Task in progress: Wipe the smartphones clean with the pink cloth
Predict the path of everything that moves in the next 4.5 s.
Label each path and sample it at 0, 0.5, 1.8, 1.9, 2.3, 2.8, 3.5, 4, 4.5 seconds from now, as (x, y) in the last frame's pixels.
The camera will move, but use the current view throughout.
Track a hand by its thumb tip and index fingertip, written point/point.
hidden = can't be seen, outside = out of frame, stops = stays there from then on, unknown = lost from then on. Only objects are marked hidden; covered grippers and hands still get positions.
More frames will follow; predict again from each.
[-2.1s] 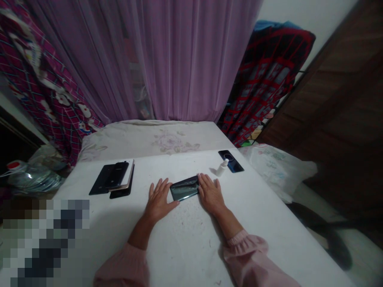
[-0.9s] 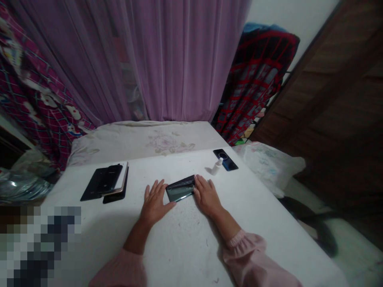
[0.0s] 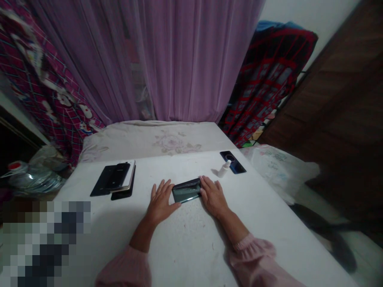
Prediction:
small pink cloth: (202, 179) (185, 184) hidden hidden hidden hidden hidden (205, 192) (198, 190)
right hand: (202, 190)/(199, 179) (187, 195)/(182, 184) (183, 194)/(179, 186) (182, 192)/(177, 186) (191, 187)/(186, 184) (181, 192)/(176, 185) (185, 191)/(181, 183) (202, 208)/(201, 191) (197, 207)/(193, 191)

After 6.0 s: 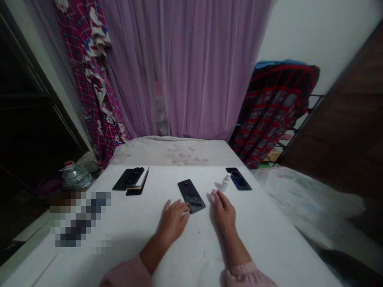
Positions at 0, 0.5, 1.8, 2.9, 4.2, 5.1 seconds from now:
small pink cloth: (214, 195) (214, 197) (190, 194) (190, 187) (204, 194) (200, 185)
left hand: (186, 214)/(190, 211) (186, 193)/(196, 188) (182, 202)/(177, 189) stops
right hand: (216, 197)/(215, 191) (217, 198)/(215, 193) (189, 207)/(188, 194) (191, 190)/(187, 187) (203, 205)/(202, 193) (199, 193)/(199, 183)

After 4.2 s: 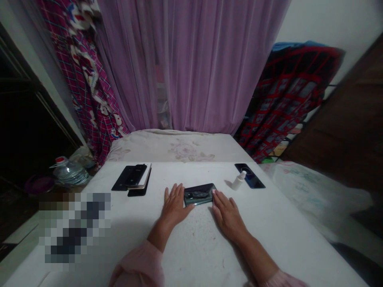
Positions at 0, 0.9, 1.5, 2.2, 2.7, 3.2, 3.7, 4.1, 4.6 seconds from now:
small pink cloth: (214, 193) (209, 184) (200, 185) (196, 189) (194, 186) (197, 184) (209, 183) (208, 197) (202, 195)
right hand: (215, 206)/(211, 192) (209, 193)/(207, 182) (201, 197)/(198, 185) (198, 199)/(195, 187) (196, 195)/(192, 185) (198, 193)/(195, 183) (208, 194)/(206, 182) (208, 210)/(204, 194) (203, 208)/(200, 192)

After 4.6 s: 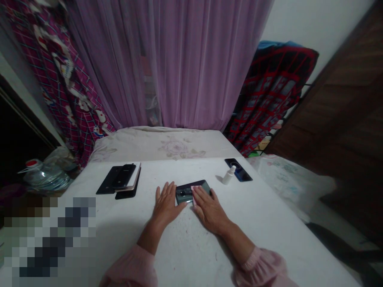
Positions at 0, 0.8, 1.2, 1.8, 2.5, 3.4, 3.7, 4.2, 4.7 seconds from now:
small pink cloth: (194, 191) (201, 181) (185, 181) (188, 181) hidden hidden hidden (206, 188) (210, 195)
right hand: (196, 204)/(192, 189) (200, 189)/(199, 179) (185, 192)/(183, 181) (188, 191)/(185, 181) (194, 186)/(191, 179) (192, 186)/(191, 180) (193, 187)/(190, 180) (205, 195)/(204, 183) (211, 202)/(205, 195)

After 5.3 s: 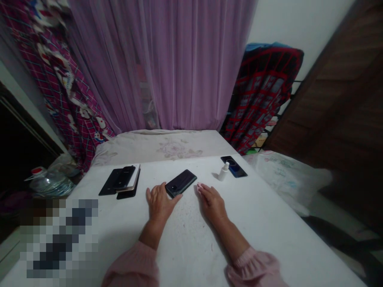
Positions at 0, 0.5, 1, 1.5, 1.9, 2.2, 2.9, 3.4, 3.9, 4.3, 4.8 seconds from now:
dark green glossy smartphone: (181, 183) (197, 192) (199, 194) (193, 189) (191, 183) stops
small pink cloth: (199, 188) (206, 184) (209, 183) (212, 181) (206, 174) (198, 173) (201, 174) (184, 177) (187, 176) (202, 173) (198, 175)
left hand: (178, 193)/(167, 184) (189, 201)/(193, 199) (186, 183)/(198, 179) (178, 193)/(183, 179) (179, 191)/(178, 177) (180, 191)/(179, 177) (179, 191)/(179, 178) stops
right hand: (202, 194)/(197, 188) (210, 186)/(204, 183) (214, 186)/(209, 181) (216, 184)/(211, 179) (211, 181)/(205, 174) (200, 178)/(195, 174) (203, 179)/(198, 174) (186, 186)/(182, 179) (190, 186)/(185, 178) (202, 180)/(197, 174) (199, 182)/(193, 176)

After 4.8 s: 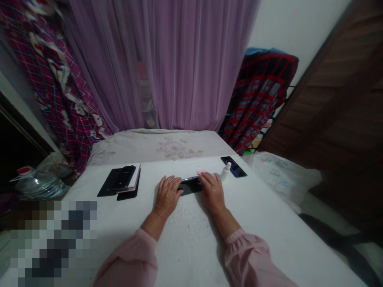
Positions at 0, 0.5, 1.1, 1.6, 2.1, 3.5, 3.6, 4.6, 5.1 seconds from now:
dark green glossy smartphone: (193, 185) (194, 185) (194, 185) (195, 185) (194, 185) (195, 183) (192, 183) (192, 189) (195, 197)
small pink cloth: (200, 175) (198, 175) (200, 175) (195, 176) (211, 180) (219, 192) (220, 194) hidden hidden
left hand: (181, 189)/(182, 180) (181, 189)/(183, 181) (181, 189)/(183, 180) (182, 189)/(183, 180) (182, 189)/(183, 180) (180, 185)/(180, 182) (180, 185)/(179, 182) (180, 186)/(175, 186) (188, 185)/(183, 186)
right hand: (201, 182)/(196, 176) (199, 183)/(194, 177) (201, 183)/(196, 177) (197, 184)/(191, 178) (211, 183)/(208, 176) (205, 191)/(203, 187) (204, 191)/(203, 187) (208, 197)/(205, 181) (211, 212)/(203, 186)

